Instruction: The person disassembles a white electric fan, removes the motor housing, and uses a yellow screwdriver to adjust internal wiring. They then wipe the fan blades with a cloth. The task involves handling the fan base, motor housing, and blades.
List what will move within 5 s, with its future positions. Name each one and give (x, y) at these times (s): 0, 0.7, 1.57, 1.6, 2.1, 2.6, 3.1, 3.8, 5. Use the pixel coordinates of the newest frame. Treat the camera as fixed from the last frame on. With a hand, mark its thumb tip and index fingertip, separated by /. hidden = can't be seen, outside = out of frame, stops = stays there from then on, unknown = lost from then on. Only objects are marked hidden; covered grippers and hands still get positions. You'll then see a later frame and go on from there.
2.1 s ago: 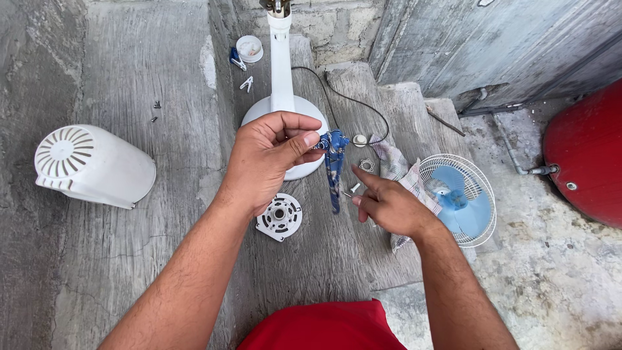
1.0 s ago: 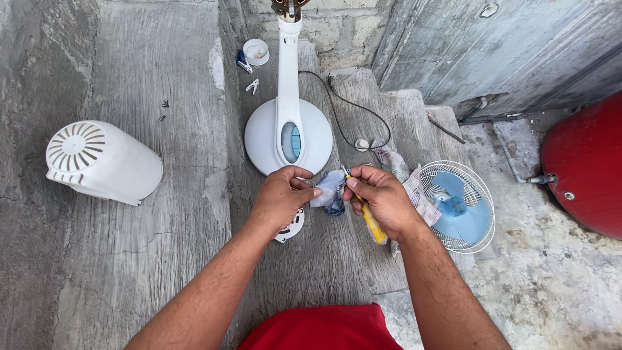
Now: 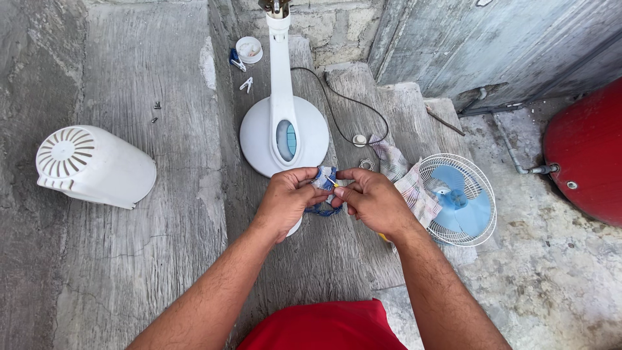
blue patterned cloth strip: (325, 187) (315, 195) (319, 197) (318, 198) (326, 192) (331, 193) (324, 202) (324, 200) (325, 183)
yellow-handled screwdriver: (374, 227) (330, 192) (350, 223) (351, 224) (363, 242) hidden hidden (367, 240) hidden
round white slotted motor cover plate: (292, 226) (292, 226) (292, 226) (292, 226) (292, 226) (292, 226) (292, 226) (292, 226) (294, 185)
left hand: (320, 185)/(328, 174) (319, 183)/(319, 187) (314, 177)/(319, 183) (315, 176)/(318, 183) (325, 178)/(324, 181) (324, 185)/(332, 169) (325, 183)/(326, 167) (323, 189)/(308, 168) (292, 184)/(293, 167)
right hand: (336, 189)/(333, 181) (329, 197)/(329, 189) (323, 196)/(325, 191) (323, 196)/(325, 191) (336, 182)/(334, 185) (335, 189)/(338, 187) (330, 192)/(326, 177) (333, 184)/(328, 193) (328, 185)/(324, 177)

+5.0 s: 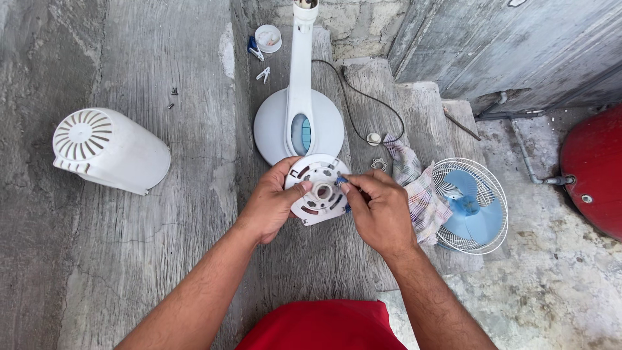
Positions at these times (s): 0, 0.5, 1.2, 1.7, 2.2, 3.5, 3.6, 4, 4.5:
blue patterned cloth strip: (342, 185) (315, 179) (315, 197) (317, 202) (304, 202) (309, 209) (306, 207) (319, 206) (327, 188)
yellow-handled screwdriver: hidden (382, 226) (388, 221) (395, 221) (381, 226) (385, 225) (382, 223) (360, 231) (340, 238)
round white slotted motor cover plate: (319, 189) (302, 198) (300, 182) (302, 182) (302, 188) (303, 191) (301, 189) (303, 183) (312, 182)
left hand: (308, 183)/(309, 166) (290, 176)/(300, 174) (296, 183)/(305, 171) (296, 184)/(305, 174) (300, 190)/(308, 180) (302, 194)/(310, 184) (301, 194)/(310, 185) (299, 192)/(304, 170) (307, 199)/(308, 191)
right hand: (345, 187)/(342, 179) (315, 182)/(317, 172) (316, 192)/(317, 185) (320, 202)/(319, 193) (312, 209)/(312, 202) (316, 207)/(316, 206) (313, 209)/(315, 206) (322, 204)/(325, 198) (319, 193)/(321, 195)

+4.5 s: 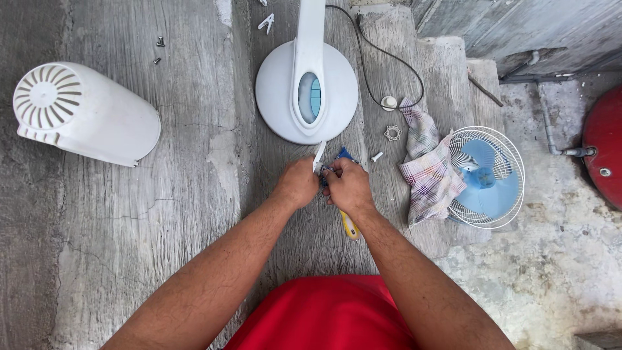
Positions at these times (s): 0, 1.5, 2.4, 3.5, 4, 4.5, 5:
blue patterned cloth strip: (335, 165) (271, 131) (175, 101) (178, 103) (171, 104) (171, 110) (163, 114)
yellow-handled screwdriver: (347, 221) (317, 196) (210, 179) (207, 184) (209, 182) stops
round white slotted motor cover plate: (319, 158) (258, 108) (156, 83) (144, 86) (146, 95) (144, 98) (138, 88)
left hand: (312, 177)/(313, 168) (252, 139)/(247, 99) (172, 112)/(150, 79) (145, 110)/(145, 89) (136, 106)/(163, 116) (152, 131)/(147, 106) (141, 114)/(171, 119)
right hand: (325, 172)/(328, 173) (277, 134)/(280, 135) (172, 98)/(175, 104) (175, 103)/(171, 102) (168, 108)/(171, 111) (168, 112)/(172, 113) (162, 115)/(167, 116)

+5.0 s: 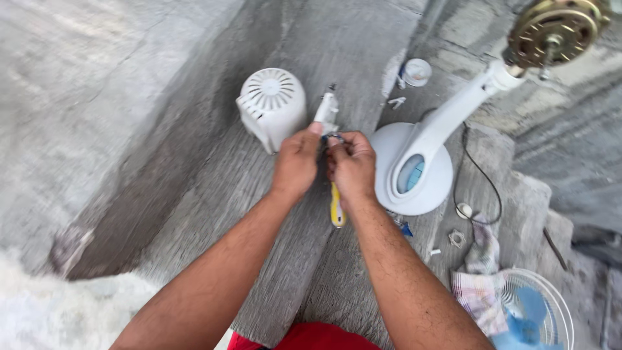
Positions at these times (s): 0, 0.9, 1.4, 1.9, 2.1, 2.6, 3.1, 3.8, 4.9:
blue patterned cloth strip: (332, 139) (366, 262) (325, 165) (336, 164) (325, 163) (334, 168) (340, 148) (330, 156) (336, 151)
yellow-handled screwdriver: (336, 204) (325, 222) (348, 237) (344, 234) (337, 234) (323, 219) (330, 215) (328, 219) (336, 216)
round white slotted motor cover plate: (326, 115) (282, 144) (307, 144) (320, 153) (317, 145) (324, 139) (326, 133) (319, 138) (320, 142)
left hand: (318, 132)/(329, 144) (307, 172)/(285, 135) (309, 177)/(307, 151) (320, 196)/(312, 159) (288, 145)/(312, 153) (319, 168)/(321, 140) (320, 156)/(322, 147) (316, 165)/(317, 143) (314, 176)/(315, 146)
right hand: (332, 140)/(334, 141) (295, 157)/(294, 149) (320, 167)/(322, 162) (332, 164)/(334, 164) (323, 165)/(329, 164) (337, 149)/(335, 153) (333, 148)/(334, 149) stops

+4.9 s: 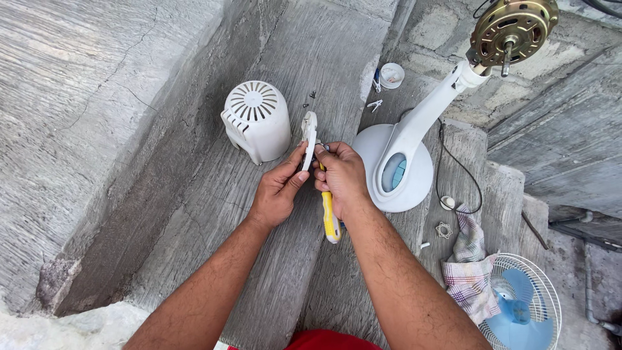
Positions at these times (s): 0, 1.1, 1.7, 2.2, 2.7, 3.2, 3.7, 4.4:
blue patterned cloth strip: (325, 148) (324, 148) (313, 148) (314, 146) (311, 153) (329, 148) (311, 156) (316, 149)
yellow-handled screwdriver: (329, 212) (330, 211) hidden hidden (381, 180) (377, 193) (374, 205) (330, 219)
right hand: (319, 147)/(319, 150) (325, 152)/(321, 146) (313, 150)/(317, 147) (309, 149)/(315, 145) (310, 168)/(309, 160) (326, 151)/(330, 147) (307, 166)/(308, 154) (311, 149)/(314, 159)

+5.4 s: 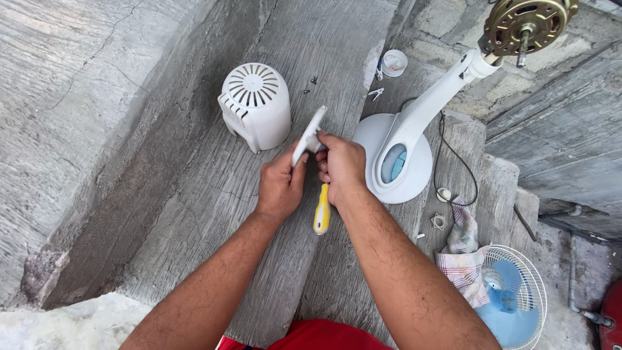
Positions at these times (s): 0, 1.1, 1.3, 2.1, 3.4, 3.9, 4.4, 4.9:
blue patterned cloth strip: (322, 146) (336, 178) (318, 161) (392, 205) (433, 249) (421, 231) (427, 244) (454, 242)
yellow-handled screwdriver: (323, 206) (359, 225) hidden hidden (453, 297) (476, 280) (415, 298) (466, 308)
round white slotted motor cover plate: (310, 135) (301, 134) (300, 133) (384, 164) (470, 230) (408, 189) (404, 220) (427, 218)
left hand: (304, 157)/(306, 136) (298, 153)/(297, 137) (298, 150)/(297, 136) (377, 177)/(380, 170) (457, 240)/(467, 223) (403, 194)/(406, 188) (390, 205)/(406, 205) (413, 207)/(414, 198)
right hand: (320, 133)/(319, 146) (335, 154)/(331, 155) (319, 151)/(313, 150) (414, 187)/(406, 191) (448, 230)/(440, 234) (441, 216)/(439, 205) (429, 232)/(422, 228) (484, 238)/(473, 236)

